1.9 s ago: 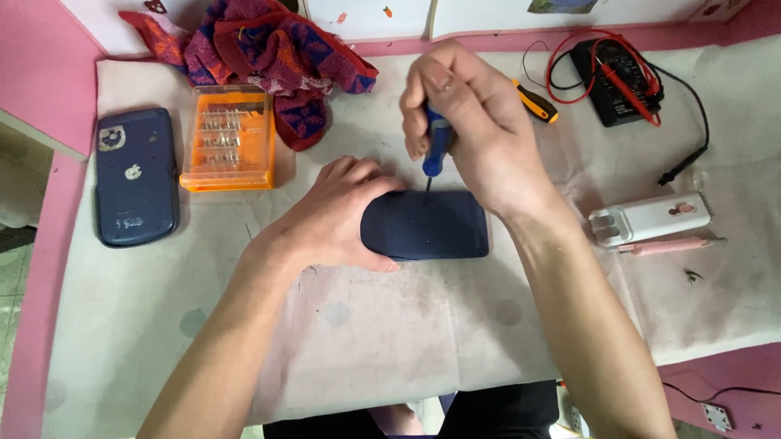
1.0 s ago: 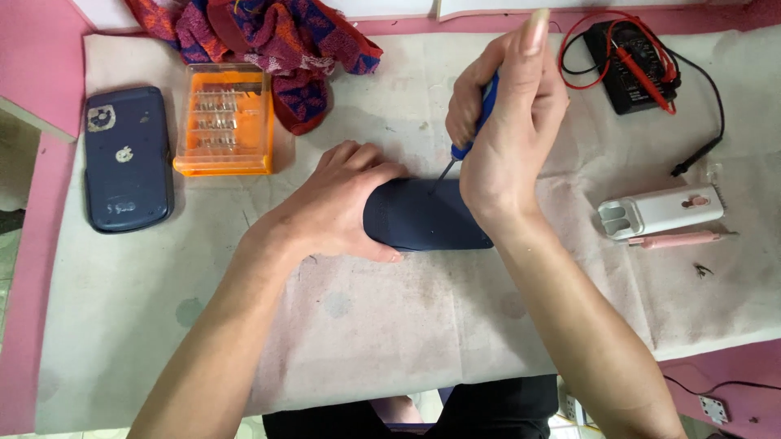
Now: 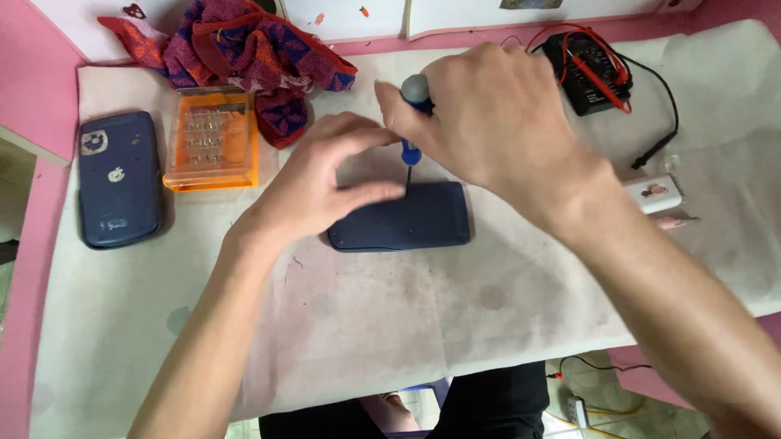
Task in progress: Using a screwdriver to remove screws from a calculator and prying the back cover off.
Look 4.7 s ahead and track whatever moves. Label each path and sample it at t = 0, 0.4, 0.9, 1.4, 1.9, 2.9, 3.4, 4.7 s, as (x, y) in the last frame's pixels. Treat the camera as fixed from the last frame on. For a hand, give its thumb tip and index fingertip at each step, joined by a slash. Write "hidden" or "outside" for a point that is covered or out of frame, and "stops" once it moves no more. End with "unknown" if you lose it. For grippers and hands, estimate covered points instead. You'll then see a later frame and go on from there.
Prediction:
blue-handled screwdriver: (412, 137) (452, 137) (460, 156) (440, 143) (433, 149) (427, 138) (434, 134) (429, 140)
left hand: (400, 194)/(401, 144) (452, 148)/(463, 117) (470, 169)/(457, 152) (458, 159)/(435, 136) (459, 162)/(430, 133) (447, 154)/(428, 135) (434, 163)/(433, 121) (422, 155)/(420, 95)
right hand: (381, 91)/(462, 115) (431, 125)/(519, 124) (405, 108)/(555, 147) (436, 76)/(507, 130) (400, 117)/(498, 129) (396, 75)/(499, 112) (420, 104)/(488, 100) (418, 112)/(481, 96)

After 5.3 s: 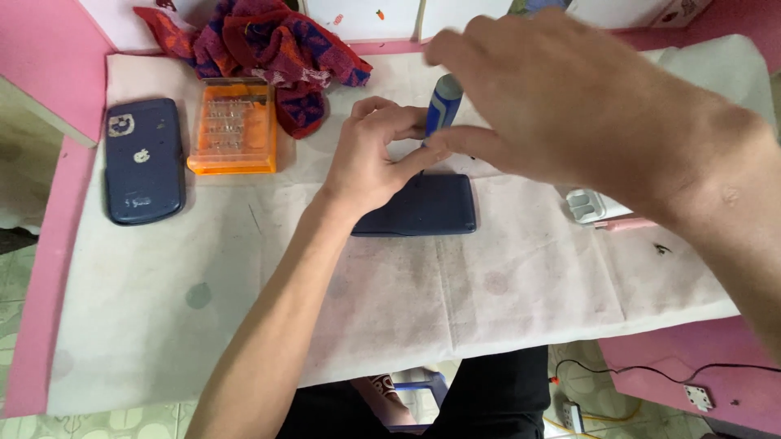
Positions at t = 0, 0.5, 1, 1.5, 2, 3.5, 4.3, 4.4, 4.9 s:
blue-handled screwdriver: (439, 116) (439, 129) (426, 137) (428, 120) (433, 119) (446, 127) (438, 131) (437, 137) (442, 133)
left hand: (448, 145)/(440, 131) (460, 144)/(439, 127) (443, 145)/(447, 123) (456, 132)/(426, 112) (455, 140)/(431, 113) (451, 156)/(449, 116) (452, 157)/(452, 136) (451, 160)/(452, 150) (458, 157)/(428, 150)
right hand: (439, 142)/(445, 62) (430, 79)/(477, 82) (486, 112)/(469, 121) (409, 90)/(510, 52) (432, 83)/(523, 100) (499, 107)/(519, 101) (452, 126)/(485, 108) (487, 122)/(489, 118) (424, 111)/(534, 130)

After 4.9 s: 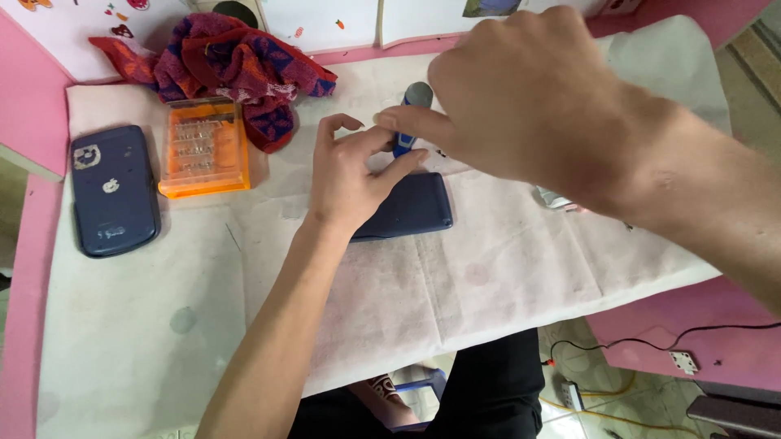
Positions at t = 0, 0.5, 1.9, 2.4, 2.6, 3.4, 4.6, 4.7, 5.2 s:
blue-handled screwdriver: (408, 134) (409, 134) (404, 125) (398, 142) (402, 135) (398, 123) (384, 132) (379, 117) (375, 127)
left hand: (426, 156)/(397, 151) (416, 157)/(409, 124) (415, 152)/(401, 129) (419, 142)/(384, 143) (415, 159)/(402, 102) (421, 147)/(399, 131) (403, 152)/(381, 142) (388, 148)/(376, 131) (401, 139)/(384, 142)
right hand: (386, 115)/(493, 123) (413, 125)/(495, 111) (427, 118)/(415, 117) (386, 106)/(453, 115) (412, 111)/(436, 107) (361, 124)/(444, 96) (358, 167)/(352, 95) (333, 118)/(418, 89) (379, 116)/(412, 101)

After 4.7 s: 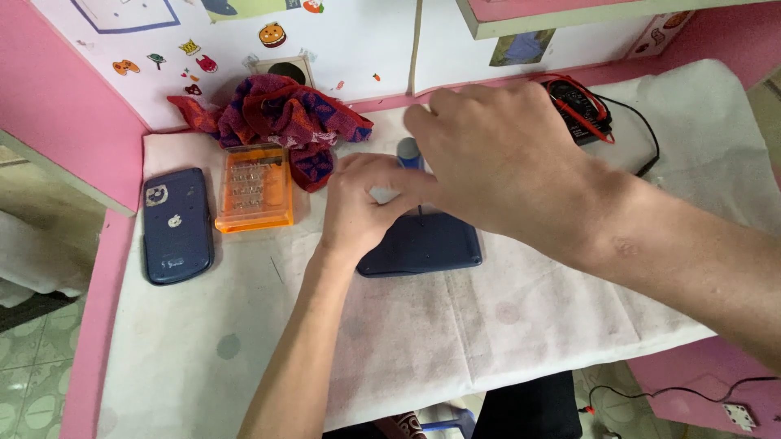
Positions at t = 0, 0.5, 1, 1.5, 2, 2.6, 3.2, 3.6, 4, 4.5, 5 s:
blue-handled screwdriver: (412, 166) (409, 174) (421, 175) (428, 179) (431, 181) (423, 181) (424, 189) (424, 185) (428, 193) (427, 188) (421, 168)
left hand: (419, 191)/(409, 177) (432, 184)/(417, 187) (432, 193)/(425, 183) (431, 193)/(420, 192) (440, 200)/(448, 180) (439, 195)/(415, 182) (425, 191)/(423, 165) (441, 203)/(427, 176) (446, 205)/(421, 190) (434, 201)/(428, 180) (430, 192)/(412, 182)
right hand: (373, 170)/(448, 143) (413, 165)/(443, 152) (426, 174)/(447, 154) (434, 177)/(490, 199) (446, 189)/(463, 163) (402, 143)/(474, 170) (459, 165)/(460, 147) (456, 198)/(440, 149) (453, 187)/(434, 174) (460, 186)/(439, 183) (397, 174)/(446, 158)

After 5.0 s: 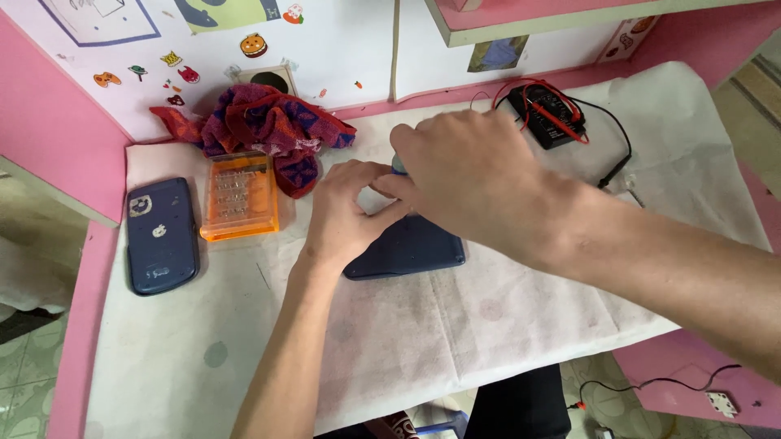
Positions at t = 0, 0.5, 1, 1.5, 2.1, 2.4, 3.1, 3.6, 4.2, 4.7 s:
blue-handled screwdriver: (400, 172) (419, 184) (493, 112) (516, 145) (521, 149) (525, 149) (502, 166) (507, 164) (503, 167) (499, 170)
left hand: (411, 195)/(393, 186) (403, 228)/(403, 216) (410, 226)/(405, 227) (411, 220)/(407, 217) (440, 190)/(443, 186) (458, 187)/(460, 186) (351, 219)/(342, 200) (362, 301)/(361, 214) (366, 288)/(364, 217) (378, 287)/(374, 211)
right hand: (377, 177)/(425, 161) (422, 162)/(432, 157) (523, 74)/(518, 83) (522, 100)/(503, 122) (520, 115)/(507, 132) (528, 115)/(514, 132) (501, 128)/(494, 149) (505, 130)/(497, 150) (504, 130)/(498, 150) (498, 128)/(493, 151)

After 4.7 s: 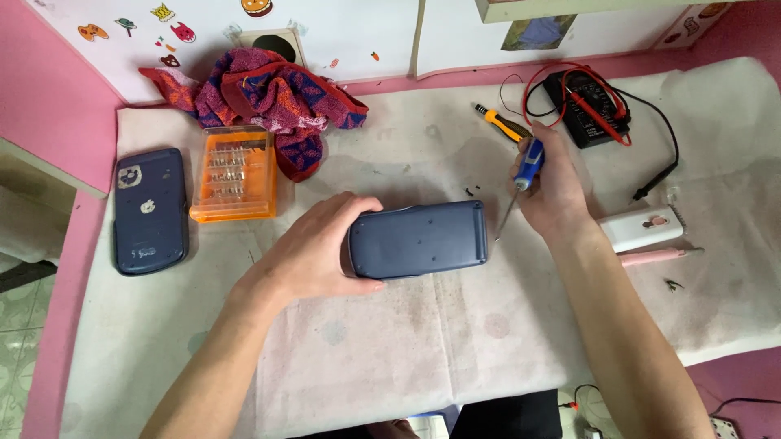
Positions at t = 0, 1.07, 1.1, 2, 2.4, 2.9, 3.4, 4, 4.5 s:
blue-handled screwdriver: (527, 172) (438, 187) (438, 188) (422, 192) (373, 198) (385, 210) (392, 217) (392, 213) (412, 218)
dark blue calculator: (417, 240) (448, 252) (448, 252) (451, 251) (453, 252) (436, 250) (438, 251) (460, 249) (469, 267)
left hand: (378, 294)/(381, 208) (418, 301)/(406, 224) (419, 301)/(407, 223) (415, 301)/(412, 218) (416, 300)/(408, 218) (390, 247)/(395, 202) (423, 270)/(408, 215) (441, 285)/(412, 219) (428, 314)/(433, 226)
right hand: (534, 123)/(523, 149) (462, 136)/(463, 146) (459, 138)/(462, 147) (425, 148)/(439, 152) (347, 209)/(360, 187) (373, 218)/(384, 205) (376, 220)/(399, 210) (372, 224)/(407, 203) (393, 229)/(424, 211)

